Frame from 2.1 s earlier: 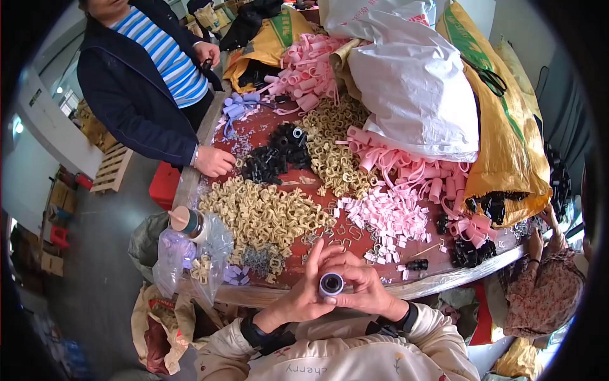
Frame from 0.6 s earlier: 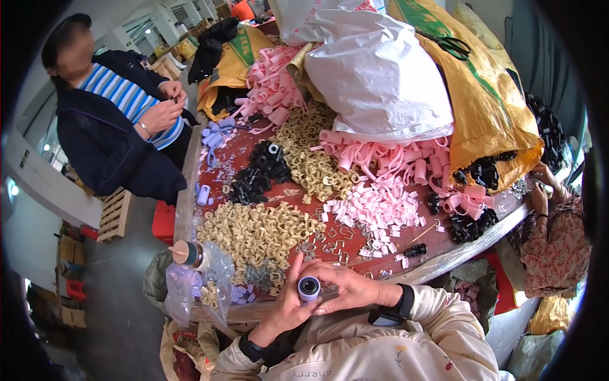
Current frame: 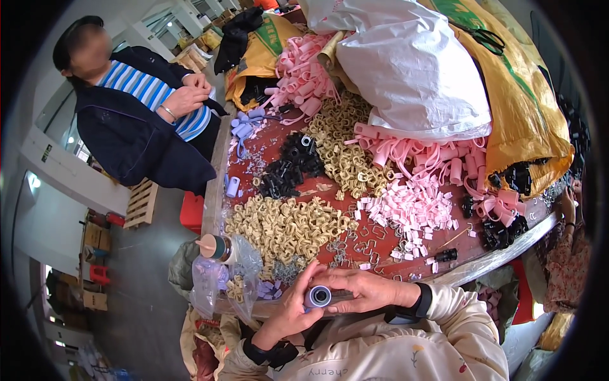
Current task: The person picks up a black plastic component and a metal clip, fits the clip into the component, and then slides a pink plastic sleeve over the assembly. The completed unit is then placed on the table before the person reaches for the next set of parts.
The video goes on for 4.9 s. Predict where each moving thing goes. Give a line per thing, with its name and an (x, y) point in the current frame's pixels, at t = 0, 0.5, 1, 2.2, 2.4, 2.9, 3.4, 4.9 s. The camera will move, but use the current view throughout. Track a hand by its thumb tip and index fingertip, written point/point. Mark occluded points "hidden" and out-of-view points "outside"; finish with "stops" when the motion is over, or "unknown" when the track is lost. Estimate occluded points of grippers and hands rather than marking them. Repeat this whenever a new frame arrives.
purple sleeve with black core: (318, 297) (310, 296) (291, 272) (234, 178) stops
left hand: (322, 305)/(314, 261) (315, 302)/(308, 259) (301, 285)/(298, 253) (259, 182)/(257, 178) (271, 207)/(273, 198) (306, 271)/(307, 261) (295, 202)/(297, 195) (316, 293)/(317, 281)
right hand: (332, 310)/(313, 286) (325, 307)/(306, 286) (325, 302)/(305, 271) (365, 281)/(357, 266) (368, 294)/(360, 278) (379, 317)/(374, 301) (371, 314)/(366, 301) (346, 267)/(343, 263)

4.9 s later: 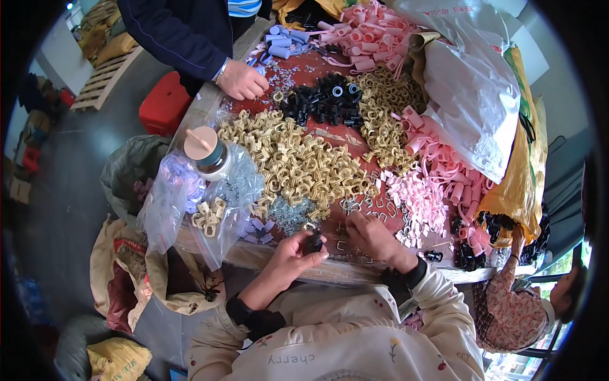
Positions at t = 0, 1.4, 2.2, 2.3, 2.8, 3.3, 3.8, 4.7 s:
black plastic component: (312, 244) (376, 251) (366, 260) (365, 258) (367, 252) (361, 251) (360, 255) (360, 259)
left hand: (323, 252)/(325, 238) (388, 253)/(385, 256) (379, 261)/(378, 259) (378, 260)/(376, 259) (382, 255)/(377, 253) (374, 255)/(371, 256) stops
right hand: (350, 232)/(350, 226) (404, 258)/(403, 258) (391, 264)/(385, 265) (390, 263)/(384, 265) (387, 260)/(382, 261) (381, 265)/(383, 258) (388, 263)/(381, 263) (388, 259)/(385, 260)

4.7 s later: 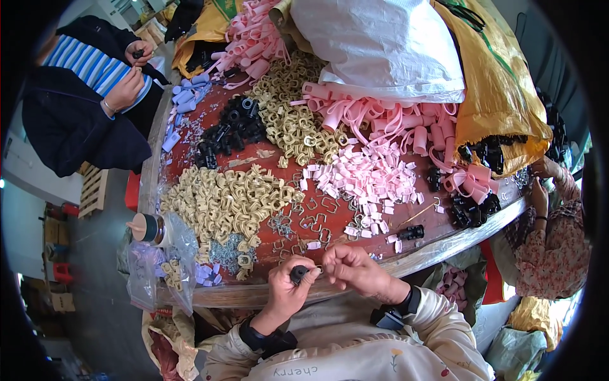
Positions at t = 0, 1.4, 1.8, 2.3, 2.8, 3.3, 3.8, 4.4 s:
black plastic component: (299, 274) (314, 263) (322, 270) (324, 272) (306, 256) (297, 256) (301, 255) (306, 261)
left hand: (317, 268)/(312, 267) (321, 267)/(330, 264) (311, 271)/(325, 259) (320, 279)/(331, 267) (296, 263)/(308, 255) (285, 263)/(295, 254) (290, 264)/(299, 252) (294, 266)/(306, 259)
right hand: (329, 266)/(328, 268) (337, 270)/(340, 267) (333, 279)/(333, 273) (331, 287)/(332, 280) (334, 234)/(326, 224) (331, 216)/(336, 213) (320, 253)/(313, 252) (325, 259)/(319, 257)

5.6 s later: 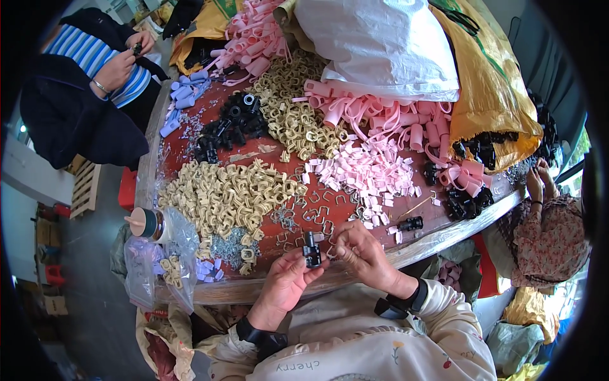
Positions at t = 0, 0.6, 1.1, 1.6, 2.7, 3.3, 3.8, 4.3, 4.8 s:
black plastic component: (311, 251) (314, 255) (321, 255) (320, 262) (299, 259) (304, 248) (309, 251) (311, 258) (292, 253)
beige plastic button piece: hidden hidden hidden hidden hidden (317, 248) (326, 237) (315, 264) (294, 259)
left hand: (305, 261)/(314, 250) (302, 262)/(317, 252) (308, 264)/(320, 252) (312, 268)/(322, 256) (290, 265)/(299, 255) (297, 260)/(306, 244) (306, 263)/(313, 246) (308, 268)/(316, 256) (290, 263)/(294, 253)
right hand: (336, 253)/(341, 248) (334, 259)/(334, 257) (334, 264)/(337, 259) (331, 273)/(333, 267) (332, 154)/(331, 149) (314, 237)/(319, 247) (330, 235)/(331, 235) (319, 261)/(322, 255) (327, 241)/(322, 232)

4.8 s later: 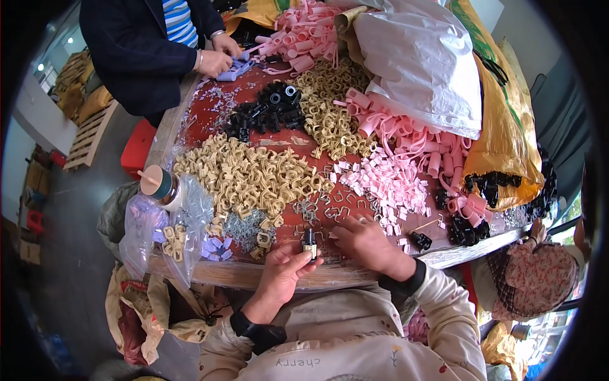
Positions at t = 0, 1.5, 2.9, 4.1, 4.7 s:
black plastic component: (309, 245) (343, 260) (347, 272) hidden hidden
beige plastic button piece: (310, 251) (339, 264) (346, 272) hidden hidden
pink plastic sleeve with strap: hidden hidden (375, 271) (367, 288) (368, 275)
left hand: (306, 254)/(311, 245) (339, 263)/(346, 261) (346, 271)/(349, 260) (357, 283)/(346, 231) (356, 273)/(343, 230)
right hand: (341, 241)/(339, 230) (407, 246)/(412, 236) (367, 290)/(373, 262) (362, 322)/(347, 262) (363, 306)/(355, 256)

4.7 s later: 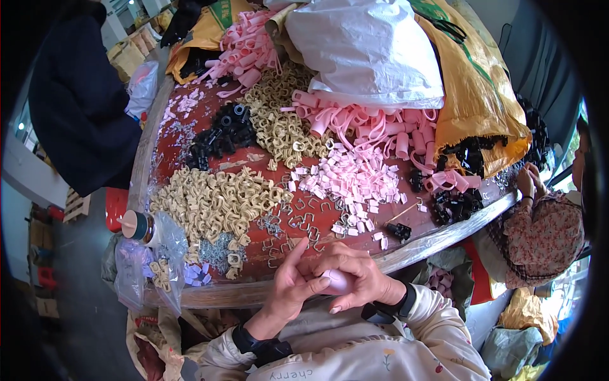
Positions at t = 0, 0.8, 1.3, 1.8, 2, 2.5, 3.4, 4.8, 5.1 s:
pink plastic sleeve with strap: (336, 281) (441, 280) (393, 299) (428, 292) hidden hidden hidden hidden hidden
black plastic component: hidden hidden hidden hidden hidden hidden hidden (275, 260) (291, 253)
left hand: (324, 281)/(308, 238) (294, 267)/(295, 240) (268, 254)/(267, 235) (259, 232)/(257, 216) (250, 197)/(249, 183) (248, 159)/(247, 150) (310, 347)/(318, 343) (294, 259)/(294, 257) (302, 254)/(307, 251)
right hand: (332, 314)/(316, 265) (419, 296)/(424, 277) (377, 315)/(377, 297) (416, 309)/(421, 294) (442, 306)/(451, 296) (402, 299)/(400, 276) (294, 239)/(288, 233) (304, 262)/(305, 255) (320, 260)/(314, 255)

